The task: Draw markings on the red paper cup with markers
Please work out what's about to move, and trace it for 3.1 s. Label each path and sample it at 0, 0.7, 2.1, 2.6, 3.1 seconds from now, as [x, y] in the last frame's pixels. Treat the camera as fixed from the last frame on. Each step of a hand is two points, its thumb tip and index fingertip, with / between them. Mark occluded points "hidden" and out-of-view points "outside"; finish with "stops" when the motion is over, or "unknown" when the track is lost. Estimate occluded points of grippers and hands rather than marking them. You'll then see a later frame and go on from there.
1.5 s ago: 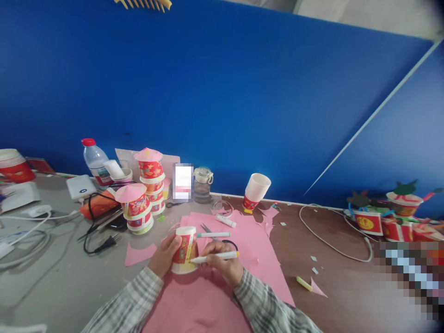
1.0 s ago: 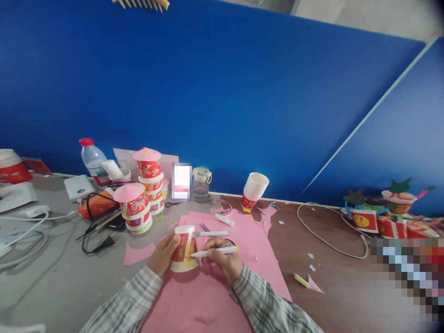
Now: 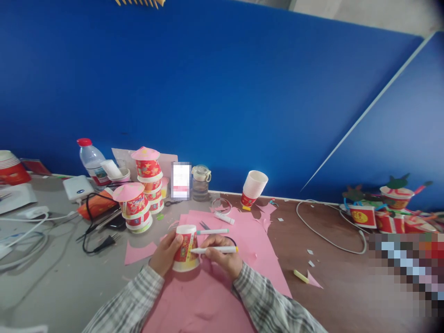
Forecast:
white marker with yellow end: [215, 250] [214, 251] [212, 258] [214, 255] [214, 260]
right hand: [204, 253]/[202, 250] [204, 252]/[202, 250] [202, 260]/[200, 257] [203, 259]/[199, 257] [203, 263]/[198, 261]

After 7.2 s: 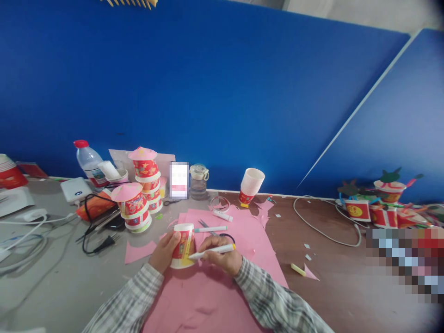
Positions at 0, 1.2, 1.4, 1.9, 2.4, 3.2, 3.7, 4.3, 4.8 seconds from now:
white marker with yellow end: [213, 252] [212, 254] [211, 261] [212, 255] [213, 251] [213, 253] [216, 248] [219, 246] [220, 245]
left hand: [179, 234]/[185, 234] [184, 236]/[188, 233] [185, 237]/[188, 232] [185, 237]/[189, 233] [186, 238]/[190, 233] [186, 238]/[189, 233] stops
right hand: [201, 258]/[199, 255] [200, 257]/[195, 255] [200, 266]/[194, 265] [201, 258]/[196, 256] [203, 252]/[197, 248] [202, 256]/[196, 254] [205, 250]/[200, 248] [207, 247]/[205, 245] [209, 245]/[207, 244]

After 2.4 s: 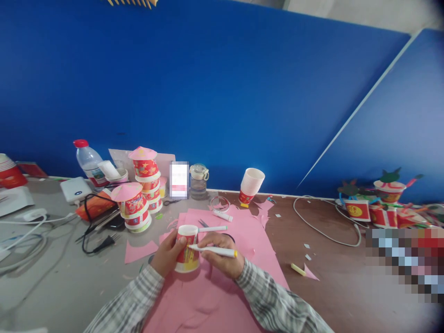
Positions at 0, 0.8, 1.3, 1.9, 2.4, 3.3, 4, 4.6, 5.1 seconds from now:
white marker with yellow end: [214, 251] [214, 253] [216, 248] [219, 246] [220, 245] [221, 242] [219, 244] stops
right hand: [203, 252]/[197, 248] [202, 256]/[197, 253] [205, 249]/[200, 247] [208, 246]/[205, 245] [210, 245]/[207, 244] [211, 242]/[208, 241] unknown

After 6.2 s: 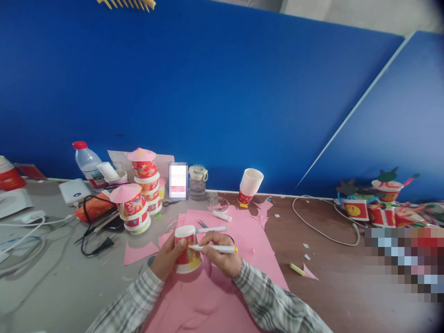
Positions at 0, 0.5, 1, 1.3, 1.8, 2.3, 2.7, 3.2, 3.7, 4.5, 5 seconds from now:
white marker with yellow end: [214, 248] [214, 247] [217, 246] [218, 245] [216, 248] [222, 237] [224, 249] [213, 259] [213, 262] [216, 251] [212, 258]
left hand: [186, 241]/[188, 233] [185, 240]/[188, 233] [184, 240]/[187, 231] [183, 240]/[187, 231] [182, 240]/[186, 231] [176, 233]/[183, 228] [176, 233]/[184, 230] [179, 234]/[184, 231] [181, 235]/[185, 231] [179, 234]/[185, 231] [183, 236]/[186, 232]
right hand: [203, 248]/[199, 246] [203, 247]/[199, 246] [206, 245]/[203, 244] [207, 244]/[204, 243] [206, 247]/[203, 246] [214, 233]/[210, 225] [214, 243]/[203, 238] [202, 259]/[194, 259] [202, 261]/[194, 263] [204, 253]/[200, 249] [202, 259]/[193, 257]

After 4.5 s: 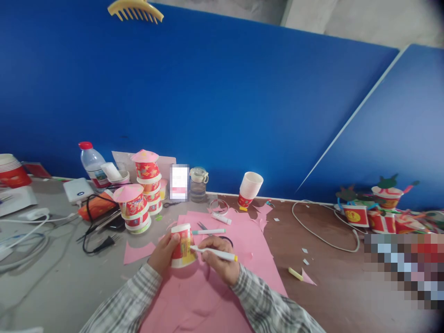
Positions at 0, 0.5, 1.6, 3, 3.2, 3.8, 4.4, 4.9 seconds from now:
right hand: [203, 253]/[199, 249] [200, 260]/[192, 257] [208, 250]/[204, 247] [206, 253]/[200, 251] [206, 251]/[201, 248] [206, 252]/[200, 250] [205, 249]/[200, 244] [205, 247]/[201, 242]

